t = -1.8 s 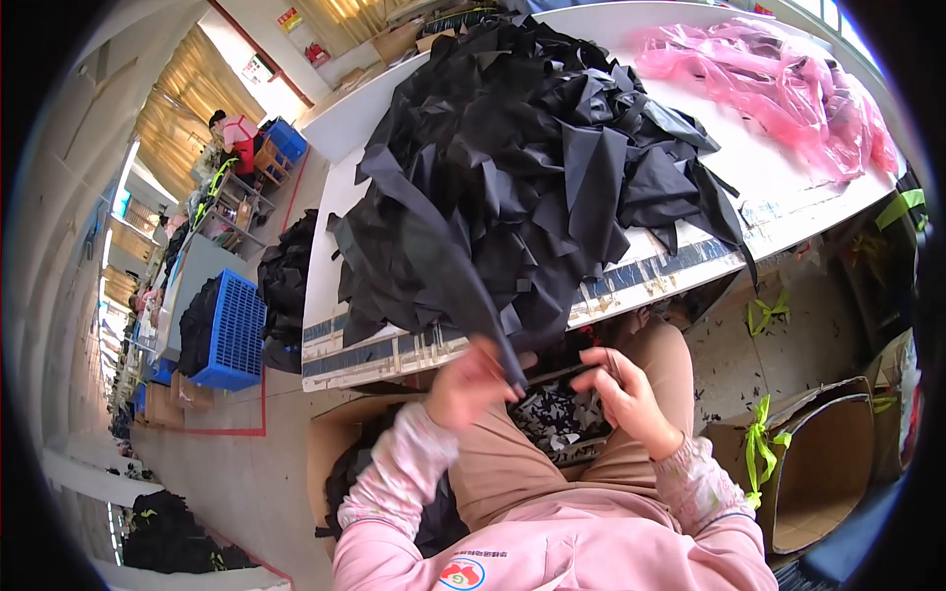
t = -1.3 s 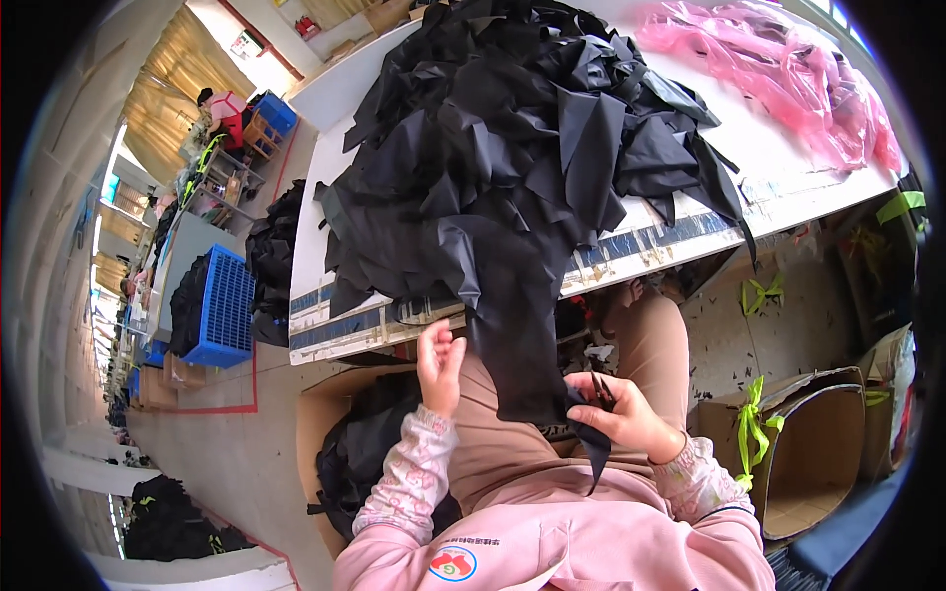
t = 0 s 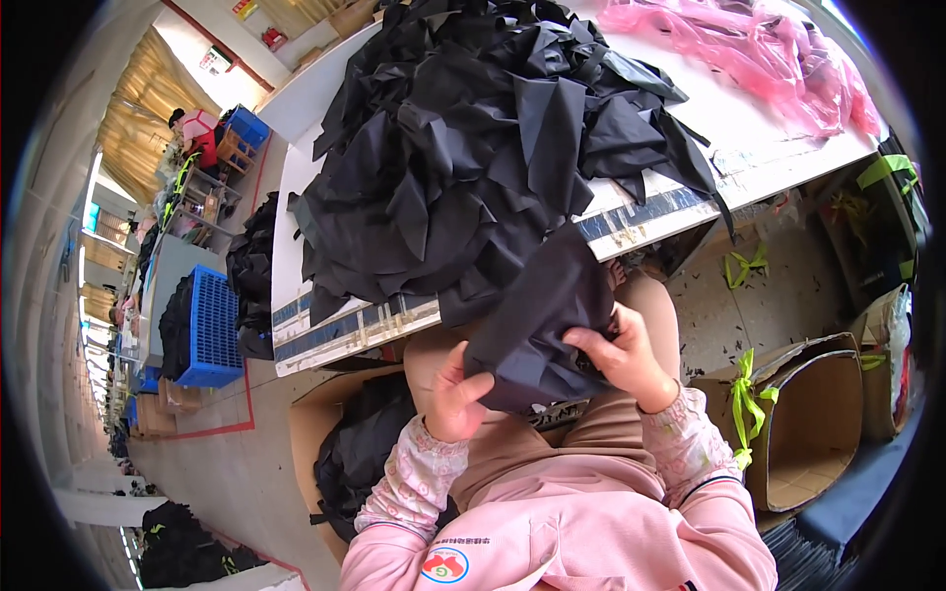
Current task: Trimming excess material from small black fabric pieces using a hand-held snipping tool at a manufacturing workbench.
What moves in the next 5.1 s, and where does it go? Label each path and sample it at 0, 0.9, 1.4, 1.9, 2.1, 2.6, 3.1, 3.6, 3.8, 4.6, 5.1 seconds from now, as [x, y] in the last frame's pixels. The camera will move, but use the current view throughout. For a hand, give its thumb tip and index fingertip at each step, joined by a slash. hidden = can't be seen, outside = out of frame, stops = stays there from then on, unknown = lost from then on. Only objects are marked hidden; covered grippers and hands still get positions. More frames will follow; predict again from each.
metal thread snips: [610, 328] [677, 339] [562, 363] [572, 366] [578, 359] [573, 333] [551, 375] [535, 383] [536, 382] [543, 381] [556, 379]
black fabric piece: [541, 325] [560, 334] [550, 348] [544, 397] [549, 393] [551, 403] [519, 359] [520, 356] [521, 356] [525, 364] [525, 370]
left hand: [490, 382]/[494, 337] [505, 364]/[496, 345] [520, 377]/[508, 362] [521, 379]/[522, 368] [529, 390]/[531, 369] [532, 399]/[532, 388] [510, 374]/[508, 363] [516, 380]/[511, 370] [520, 382]/[517, 373] [523, 390]/[521, 379] [522, 393]/[523, 380]
right hand: [572, 341]/[570, 311] [633, 324]/[652, 288] [547, 366]/[553, 352] [546, 376]/[555, 367] [549, 369]/[561, 361] [543, 371]/[545, 356] [547, 390]/[553, 389] [526, 400]/[540, 393] [525, 400]/[541, 386] [530, 399]/[549, 390] [546, 398]/[564, 394]

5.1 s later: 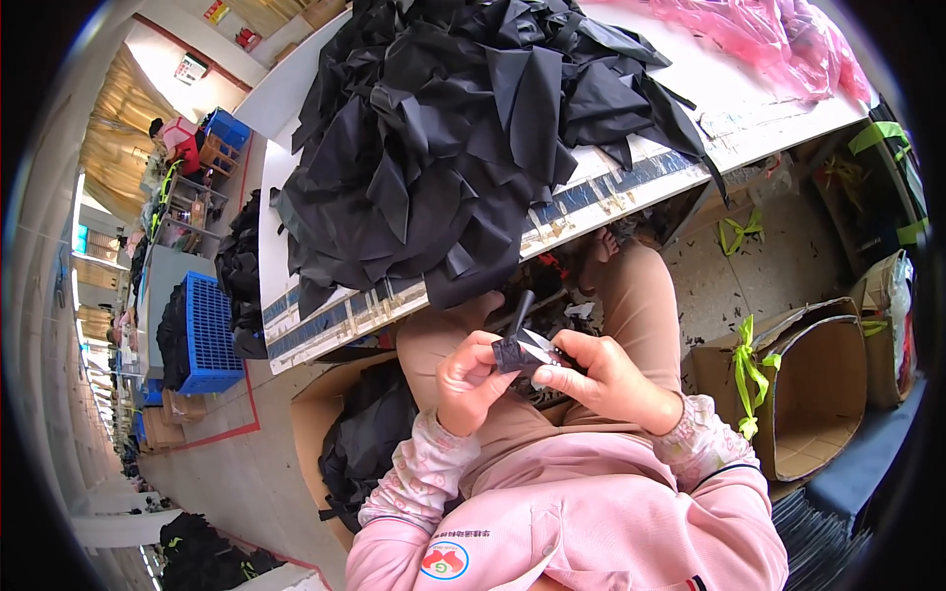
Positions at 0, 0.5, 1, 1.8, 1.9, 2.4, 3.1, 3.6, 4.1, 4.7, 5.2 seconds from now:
metal thread snips: [548, 355] [549, 364] [550, 370] [556, 393] [553, 396] [548, 401] [565, 367] [550, 368] [546, 368] [588, 339] [558, 331]
black fabric piece: [516, 347] [530, 362] [534, 369] [536, 418] [536, 421] [537, 430] [540, 398] [530, 362] [538, 373] [421, 389] hidden
left hand: [515, 371]/[515, 359] [521, 386]/[526, 372] [525, 396]/[530, 383] [508, 412]/[513, 404] [507, 417]/[514, 410] [511, 426]/[514, 421] [524, 396]/[533, 385] [522, 373]/[522, 367] [525, 375]/[527, 366] [394, 454]/[389, 449] [402, 306]/[392, 300]
right hand: [539, 376]/[558, 371] [553, 392]/[583, 368] [555, 396]/[582, 375] [564, 418]/[581, 389] [562, 422]/[579, 393] [558, 428]/[576, 400] [562, 398]/[585, 375] [546, 395]/[575, 371] [543, 395]/[576, 373] [584, 361]/[606, 345] [556, 355]/[571, 334]

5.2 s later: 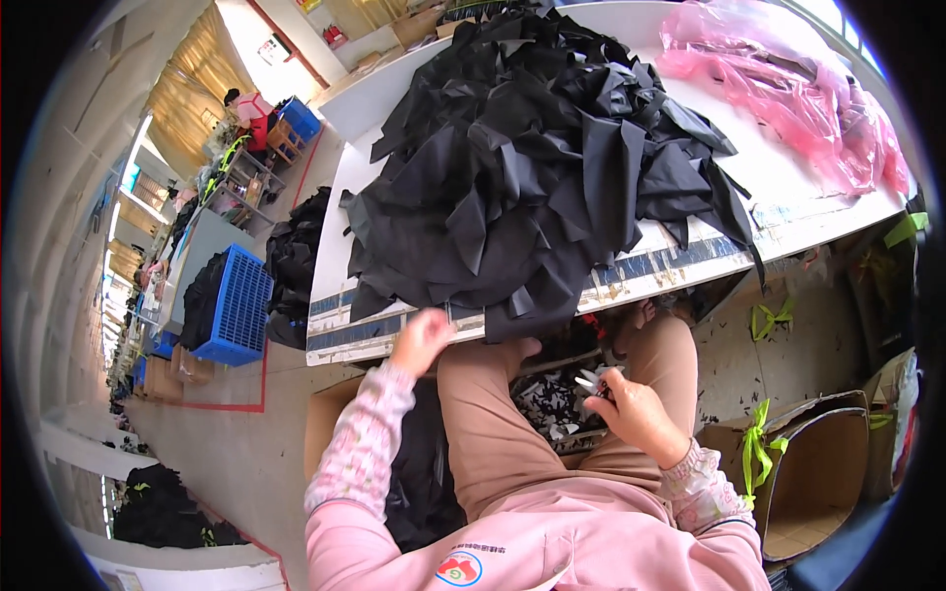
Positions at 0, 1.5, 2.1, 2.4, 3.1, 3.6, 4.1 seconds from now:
metal thread snips: [594, 384] [589, 432] [632, 423] [666, 413] [613, 365] [581, 395] [618, 362]
black fabric piece: hidden [556, 472] [583, 476] [600, 445] [533, 335] [495, 339] [509, 343]
left hand: [451, 334]/[441, 327] [546, 404]/[573, 416] [572, 436]/[595, 439] [545, 408]/[560, 404] [482, 362]/[486, 345] [434, 344]/[457, 318] [406, 345]/[387, 318]
right hand: [589, 405]/[605, 389] [566, 459]/[563, 444] [601, 456]/[605, 437] [628, 446]/[634, 429] [576, 377]/[590, 327] [558, 411]/[565, 375] [594, 371]/[600, 366]

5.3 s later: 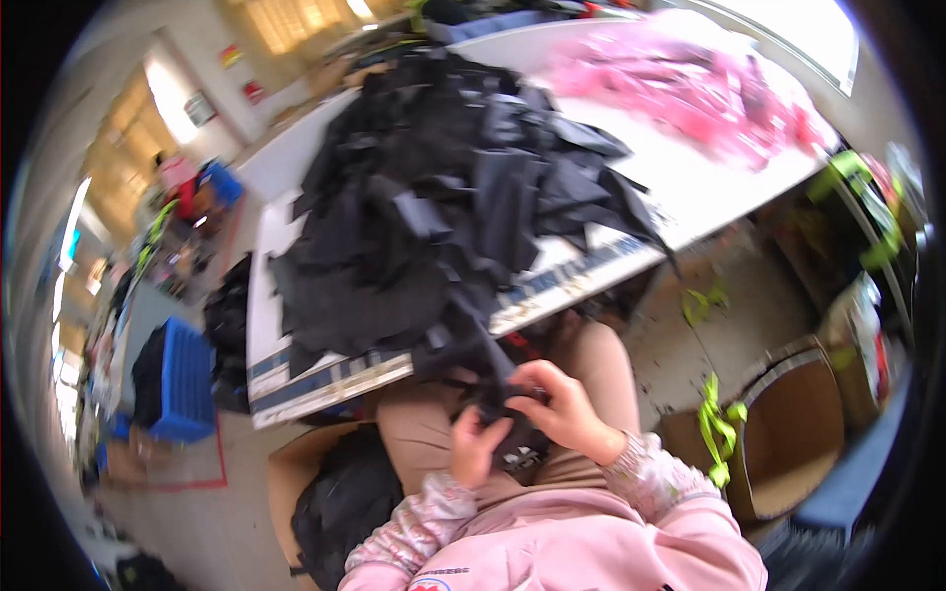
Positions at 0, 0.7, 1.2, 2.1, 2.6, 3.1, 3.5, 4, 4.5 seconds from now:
metal thread snips: [532, 392] [514, 419] [556, 379] [510, 386] [521, 395] [522, 385] [525, 388] [525, 381] [501, 411]
black fabric piece: [488, 377] [520, 394] [490, 376] [497, 397] [493, 414] [509, 430] [514, 426] [510, 428] [478, 400]
left hand: [504, 420]/[501, 405] [484, 420]/[484, 407] [470, 410]/[462, 398] [487, 404]/[473, 370] [476, 407]/[480, 398] [491, 418]/[491, 402] [499, 429]/[500, 414] [493, 427]/[487, 418] [474, 412]/[468, 406]
right hand: [513, 402]/[517, 382] [521, 431]/[507, 411] [535, 392]/[537, 369] [497, 400]/[502, 375] [505, 409]/[510, 391] [508, 408]/[512, 397] [508, 411]/[515, 405] [507, 397]/[512, 378] [503, 427]/[506, 437]

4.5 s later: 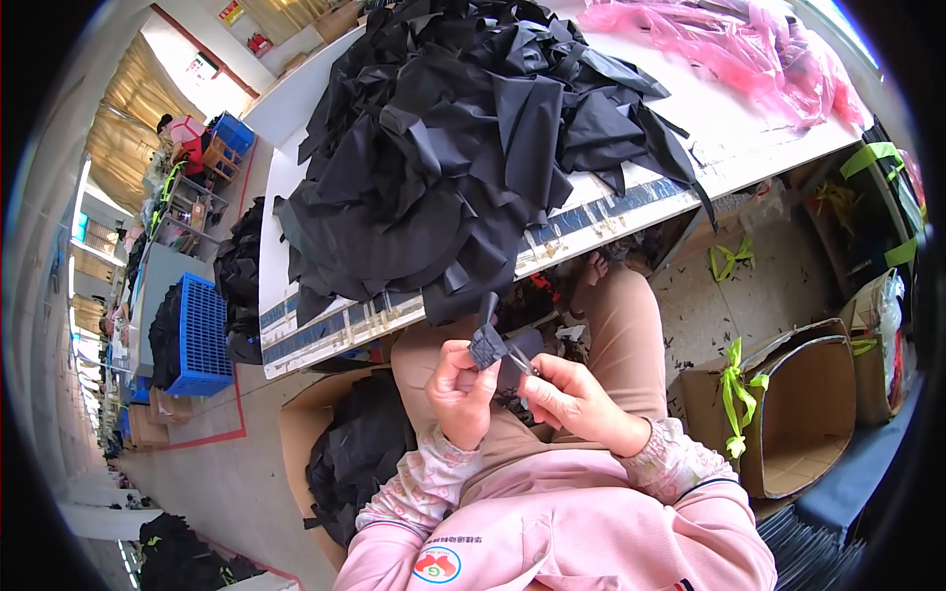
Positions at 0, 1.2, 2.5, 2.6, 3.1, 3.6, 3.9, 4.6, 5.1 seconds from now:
metal thread snips: [525, 365] [528, 374] [536, 378] [536, 378] [551, 376] [549, 408] [541, 415] [543, 410] [541, 380]
black fabric piece: [500, 350] [513, 350] [527, 377] [527, 377] [528, 380] [527, 432] [527, 438] [529, 439] [526, 367]
left hand: [495, 364]/[489, 357] [514, 385]/[509, 377] [513, 400]/[517, 390] [514, 400]/[518, 391] [511, 403]/[516, 393] [502, 430]/[505, 423] [507, 433]/[510, 427] [510, 436]/[516, 431] [518, 379]/[521, 370]
right hand: [526, 384]/[528, 394] [517, 390]/[533, 387] [536, 403]/[572, 383] [537, 402]/[572, 382] [547, 399]/[576, 384] [556, 435]/[575, 405] [548, 442]/[565, 413] [551, 436]/[567, 411] [535, 406]/[562, 382]

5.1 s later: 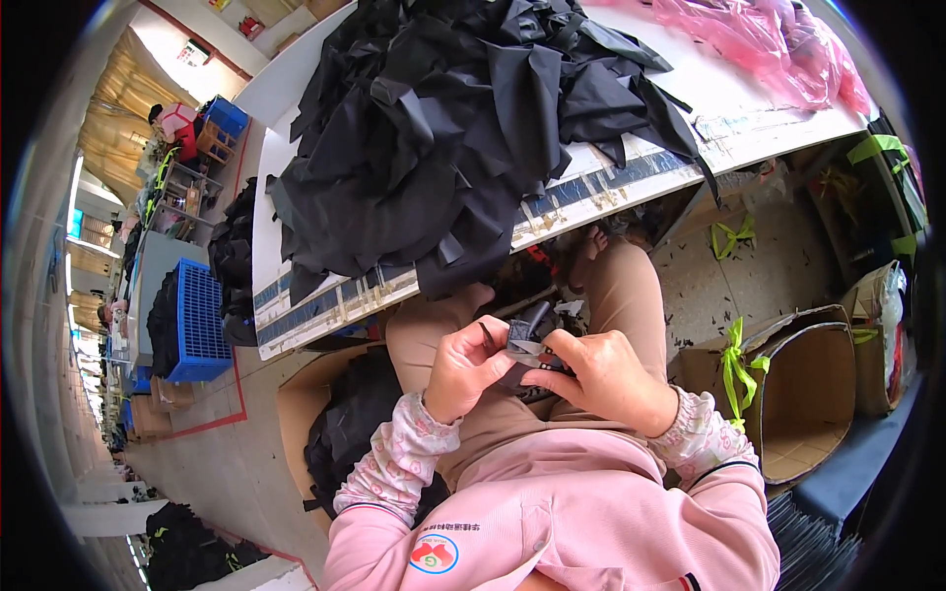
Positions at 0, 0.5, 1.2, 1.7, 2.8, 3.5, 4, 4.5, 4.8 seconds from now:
metal thread snips: [538, 356] [539, 353] [554, 335] [582, 354] [523, 352] [649, 301] [690, 334] [641, 289] [621, 271]
black fabric piece: [523, 343] [523, 344] [492, 351] [384, 444] hidden hidden hidden hidden hidden
black fabric piece: hidden hidden hidden hidden [392, 287] [525, 362] [576, 405] [600, 321] [528, 280]
left hand: [514, 355]/[518, 345] [517, 358]/[518, 349] [475, 360]/[467, 354] [379, 446]/[368, 444] [478, 313]/[466, 295] [525, 315]/[522, 270] [620, 364]/[656, 296] [569, 284]/[568, 246] [494, 274]/[494, 255]
right hand: [532, 383]/[560, 359] [533, 380]/[565, 358] [548, 362]/[574, 342] [538, 390]/[497, 396] [496, 363]/[483, 326] [617, 312]/[608, 312] [668, 381]/[666, 348] [718, 226]/[700, 212] [589, 285]/[593, 239]

